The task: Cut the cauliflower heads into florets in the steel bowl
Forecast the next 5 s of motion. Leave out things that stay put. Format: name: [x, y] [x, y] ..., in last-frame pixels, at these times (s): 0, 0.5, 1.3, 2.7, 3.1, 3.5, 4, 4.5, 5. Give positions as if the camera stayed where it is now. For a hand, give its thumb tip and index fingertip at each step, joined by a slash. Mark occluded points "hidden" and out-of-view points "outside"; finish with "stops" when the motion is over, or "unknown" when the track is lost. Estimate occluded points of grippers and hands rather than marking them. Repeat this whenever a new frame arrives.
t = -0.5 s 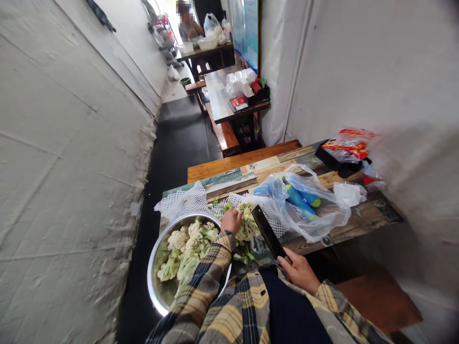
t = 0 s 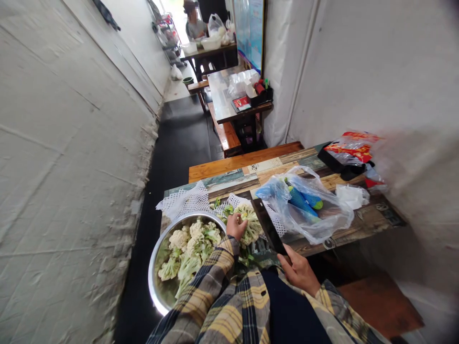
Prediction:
black cleaver: [268, 227] [265, 234] [262, 234] [269, 227] [260, 220] [260, 227] [268, 219] [266, 225] [259, 227]
cauliflower head: [247, 225] [245, 223] [250, 221] [246, 217] [244, 220] [243, 218] [245, 214] [249, 215] [248, 217]
left hand: [245, 220]/[241, 216] [241, 221]/[240, 216] [242, 222]/[239, 218] [240, 221]/[240, 215] [239, 224]/[239, 218] [237, 226]/[239, 219] [244, 218]/[239, 214] [238, 227]/[243, 218] [237, 234]/[241, 225]
right hand: [279, 257]/[276, 247] [276, 251]/[278, 258] [276, 256]/[273, 253] [284, 253]/[280, 248] [276, 245]/[270, 239] [272, 243]/[276, 249] [280, 242]/[280, 248] [282, 249]/[278, 245] [278, 246]/[273, 241]

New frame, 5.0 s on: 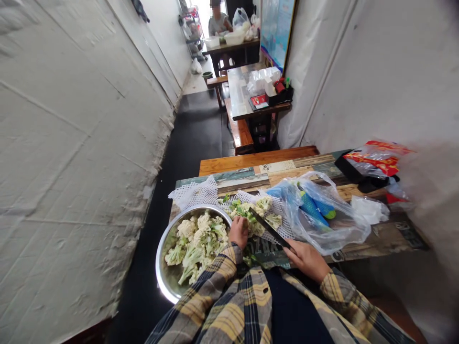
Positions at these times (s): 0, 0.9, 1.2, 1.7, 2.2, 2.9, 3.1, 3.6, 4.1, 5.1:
black cleaver: [268, 227] [269, 230] [273, 233] [272, 237] [275, 232] [271, 234] [269, 230] [275, 229] [270, 231] [271, 229]
left hand: [244, 231]/[249, 223] [252, 225]/[250, 214] [249, 226]/[250, 216] [257, 222]/[253, 218] [256, 222]/[249, 220] [253, 221]/[245, 220] [254, 221]/[246, 220] [251, 228]/[249, 219] [251, 235]/[251, 226] [249, 237]/[251, 227]
right hand: [286, 250]/[281, 244] [282, 249]/[286, 256] [286, 251]/[287, 258] [284, 261]/[280, 251] [289, 257]/[286, 251] [286, 260]/[281, 255] [284, 258]/[279, 250] [289, 255]/[285, 250] [288, 247]/[282, 241] [286, 245]/[292, 250]

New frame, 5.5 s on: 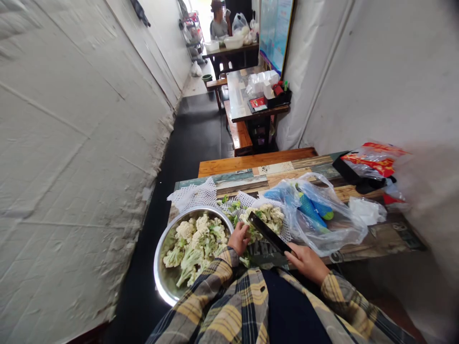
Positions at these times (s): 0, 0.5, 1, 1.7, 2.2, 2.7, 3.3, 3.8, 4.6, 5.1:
black cleaver: [268, 233] [267, 233] [266, 232] [268, 230] [269, 224] [280, 217] [293, 230] [292, 227] [293, 232] [288, 226]
cauliflower head: [262, 220] [264, 220] [264, 220] [253, 225] [253, 225] [253, 225] [266, 221] stops
green cauliflower stalk: hidden hidden hidden [228, 211] [217, 226] [229, 207] hidden hidden hidden hidden
left hand: [248, 241]/[251, 232] [247, 241]/[251, 233] [247, 241]/[252, 237] [230, 215]/[224, 215] [208, 222]/[219, 224] [231, 217]/[231, 206] [258, 223]/[260, 206] [230, 214]/[224, 205] [260, 227]/[262, 208] [244, 216]/[237, 206]
right hand: [286, 253]/[287, 256] [283, 249]/[286, 255] [285, 251]/[286, 255] [283, 247]/[289, 255] [280, 247]/[286, 258] [286, 242]/[290, 251] [298, 258]/[298, 265] [297, 253]/[298, 261] [299, 259]/[297, 265] [293, 253]/[292, 257]

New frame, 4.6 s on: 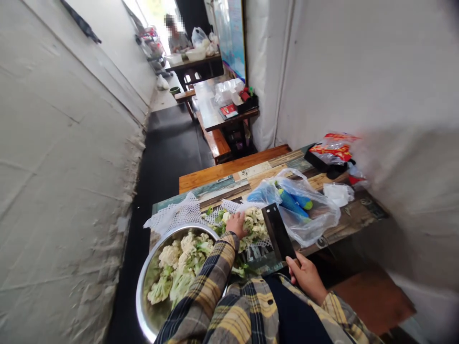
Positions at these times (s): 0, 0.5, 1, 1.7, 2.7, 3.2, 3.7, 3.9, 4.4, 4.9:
black cleaver: [278, 231] [271, 227] [253, 231] [253, 233] [268, 230] [275, 228] [281, 229] [282, 229] [263, 224] [280, 219]
large cauliflower floret: [235, 221] [225, 224] [171, 264] [167, 263] hidden hidden hidden hidden hidden hidden
cauliflower floret cluster: hidden hidden hidden hidden [254, 227] [254, 227] [258, 223] [256, 224] [199, 252] [198, 256]
small cauliflower floret: hidden hidden hidden hidden hidden hidden hidden hidden [251, 231] [261, 221]
left hand: [248, 233]/[246, 213] [228, 227]/[219, 218] [182, 268]/[172, 260] [231, 274]/[228, 269] [204, 247]/[208, 243] [215, 227]/[219, 220] [254, 215]/[252, 211] [247, 214]/[246, 213] [199, 249]/[199, 243] [265, 238]/[262, 224]
right hand: [286, 257]/[286, 263] [280, 252]/[280, 257] [265, 255]/[271, 265] [264, 257]/[272, 267] [277, 257]/[281, 263] [283, 254]/[285, 260] [288, 256]/[288, 263] [288, 254]/[290, 264] [273, 248]/[271, 251] [287, 244]/[286, 242]

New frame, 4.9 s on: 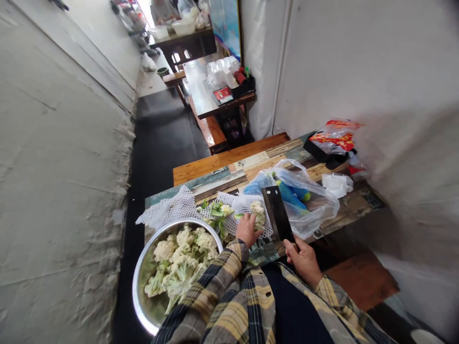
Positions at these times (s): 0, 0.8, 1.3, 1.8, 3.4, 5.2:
black cleaver: [277, 214] [260, 220] [246, 230] [281, 225] [203, 254] [214, 234]
steel bowl: [179, 276] [179, 276] [179, 276] [179, 276] [192, 277] hidden
small cauliflower floret: [257, 216] [185, 252] [193, 247] hidden hidden hidden
left hand: [262, 232]/[258, 219] [191, 251]/[188, 251] [198, 244]/[197, 237] [252, 225]/[255, 211] [153, 331]/[135, 337] unknown
right hand: [284, 241]/[283, 237] [271, 246]/[270, 247] [261, 255]/[259, 255] [289, 254]/[286, 256] [215, 278]/[215, 266] [233, 258]/[228, 245]

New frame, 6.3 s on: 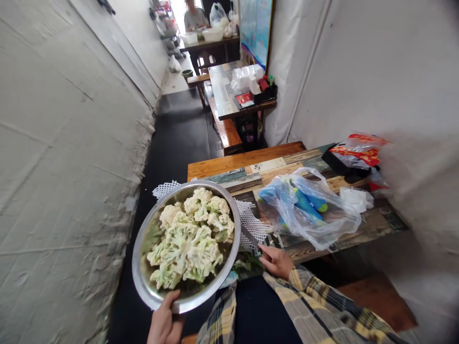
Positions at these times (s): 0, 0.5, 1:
black cleaver: [246, 233] [253, 251] [268, 249]
steel bowl: [186, 246] [226, 204] [239, 189]
left hand: [181, 291]/[177, 289] [214, 237]/[211, 234] [228, 213]/[226, 213]
right hand: [262, 260]/[257, 246] [269, 268]/[262, 256] [291, 284]/[283, 265]

